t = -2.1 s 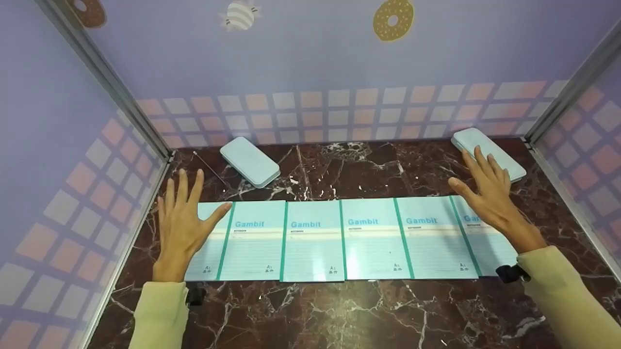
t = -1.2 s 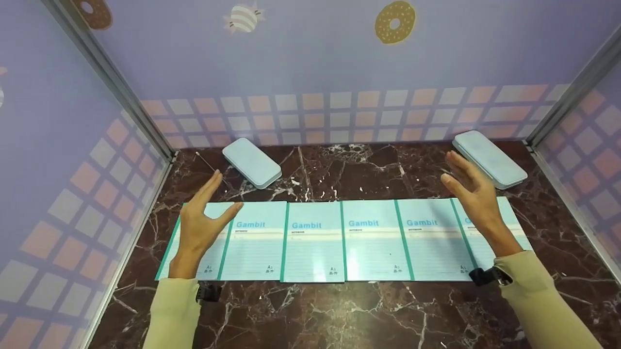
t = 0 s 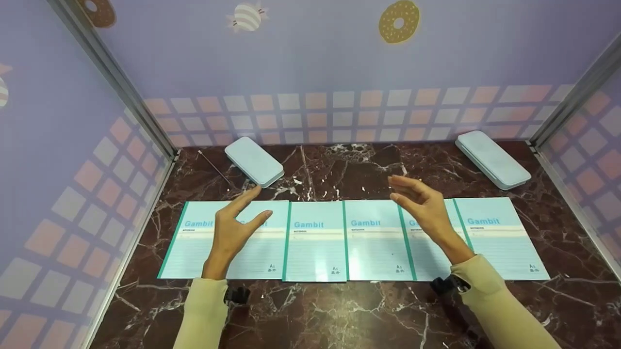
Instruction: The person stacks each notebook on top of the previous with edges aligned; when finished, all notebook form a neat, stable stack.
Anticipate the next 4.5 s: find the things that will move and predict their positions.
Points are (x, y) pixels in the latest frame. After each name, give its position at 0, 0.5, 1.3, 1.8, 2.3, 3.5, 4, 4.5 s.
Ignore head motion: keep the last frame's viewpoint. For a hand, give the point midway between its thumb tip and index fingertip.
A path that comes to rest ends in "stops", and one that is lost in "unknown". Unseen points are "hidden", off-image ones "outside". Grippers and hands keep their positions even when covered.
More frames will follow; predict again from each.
light blue Gambit notebook: (316, 239) (316, 239) (316, 239) (316, 239) (316, 240) (316, 246) (315, 251) (316, 254)
left hand: (262, 197) (278, 207) (291, 224) (294, 230) (295, 234) (295, 240) (294, 244) unknown
right hand: (389, 185) (362, 201) (337, 221) (336, 229) (335, 232) (335, 239) (336, 242) (336, 248)

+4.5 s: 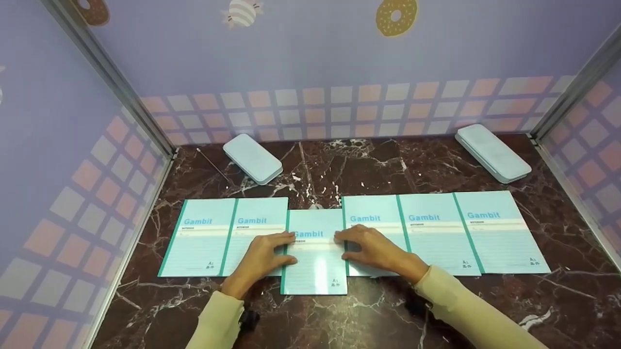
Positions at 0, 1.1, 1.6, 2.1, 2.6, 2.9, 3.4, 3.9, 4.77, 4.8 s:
light blue Gambit notebook: (315, 250) (315, 251) (315, 251) (316, 251) (316, 251) (315, 251) (316, 251) (316, 249) (321, 236) (322, 234)
right hand: (335, 244) (345, 267) (344, 275) (343, 276) (342, 277) (342, 276) (345, 275) (341, 264) (348, 249) (349, 248)

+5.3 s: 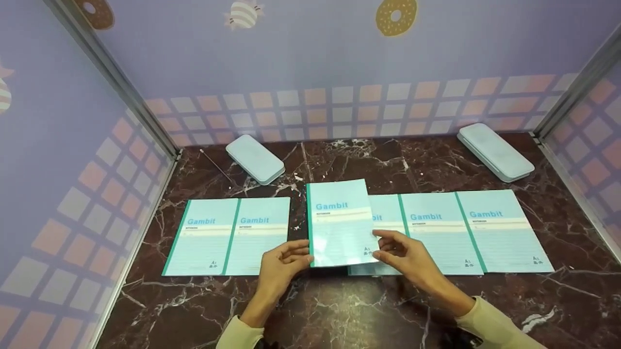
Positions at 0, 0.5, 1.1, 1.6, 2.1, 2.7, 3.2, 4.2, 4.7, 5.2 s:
light blue Gambit notebook: (342, 222) (359, 220) (374, 226) (377, 231) (377, 232) (377, 233) (377, 232) (373, 234) (362, 235) (361, 235)
left hand: (308, 246) (327, 243) (341, 246) (347, 251) (346, 251) (349, 253) (347, 252) (345, 247) (333, 249) (334, 261)
right hand: (369, 239) (386, 237) (398, 244) (401, 247) (400, 250) (400, 246) (400, 245) (397, 249) (383, 251) (385, 259)

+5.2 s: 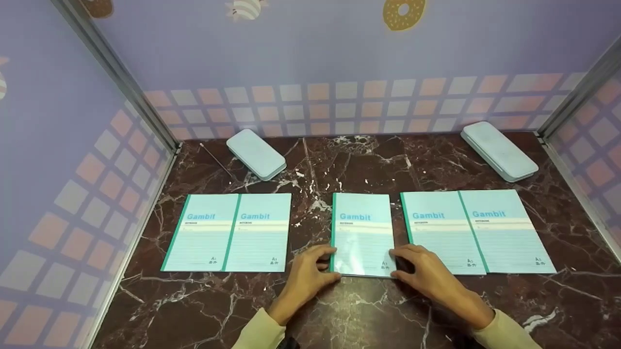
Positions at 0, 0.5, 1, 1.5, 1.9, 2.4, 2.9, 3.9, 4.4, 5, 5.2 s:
light blue Gambit notebook: (363, 234) (363, 233) (361, 227) (360, 218) (360, 213) stops
left hand: (335, 259) (333, 260) (330, 252) (332, 243) (332, 238) (333, 237) (334, 231) (386, 237) (404, 238) (411, 246) (413, 247)
right hand: (387, 257) (388, 261) (386, 253) (386, 243) (386, 238) (387, 235) (391, 235) (439, 221) (451, 225) (460, 236) (461, 238)

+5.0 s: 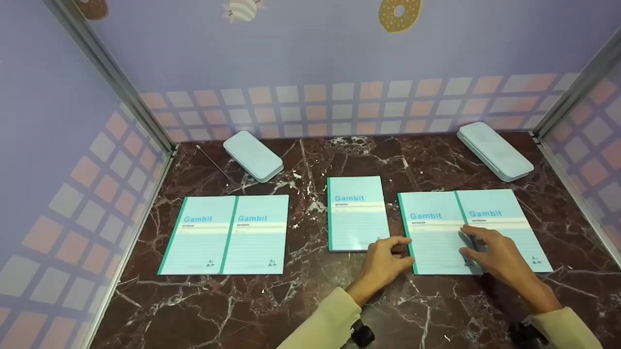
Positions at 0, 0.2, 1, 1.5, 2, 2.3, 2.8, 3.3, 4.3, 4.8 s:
light blue Gambit notebook: (440, 232) (440, 232) (440, 231) (438, 232) (438, 228) (433, 225) (428, 221) (417, 215) (375, 207) (363, 207)
left hand: (409, 246) (410, 248) (413, 246) (416, 242) (412, 236) (407, 231) (399, 230) (383, 230) (343, 226) (331, 225)
right hand: (457, 236) (458, 238) (458, 240) (456, 241) (456, 238) (456, 235) (453, 232) (446, 223) (401, 216) (386, 215)

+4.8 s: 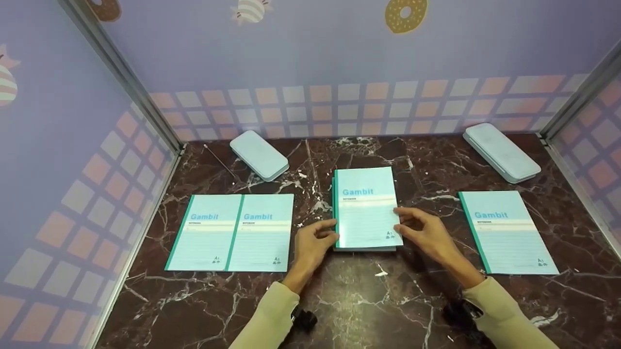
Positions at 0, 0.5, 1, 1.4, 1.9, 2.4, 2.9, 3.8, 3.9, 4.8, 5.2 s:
left hand: (335, 224) (332, 224) (332, 226) (338, 233) (335, 237) (335, 238) (335, 237) (321, 231) (315, 229) (257, 229) (242, 231)
right hand: (390, 215) (386, 218) (385, 222) (387, 226) (389, 235) (390, 235) (390, 235) (384, 219) (379, 218) (326, 222) (310, 226)

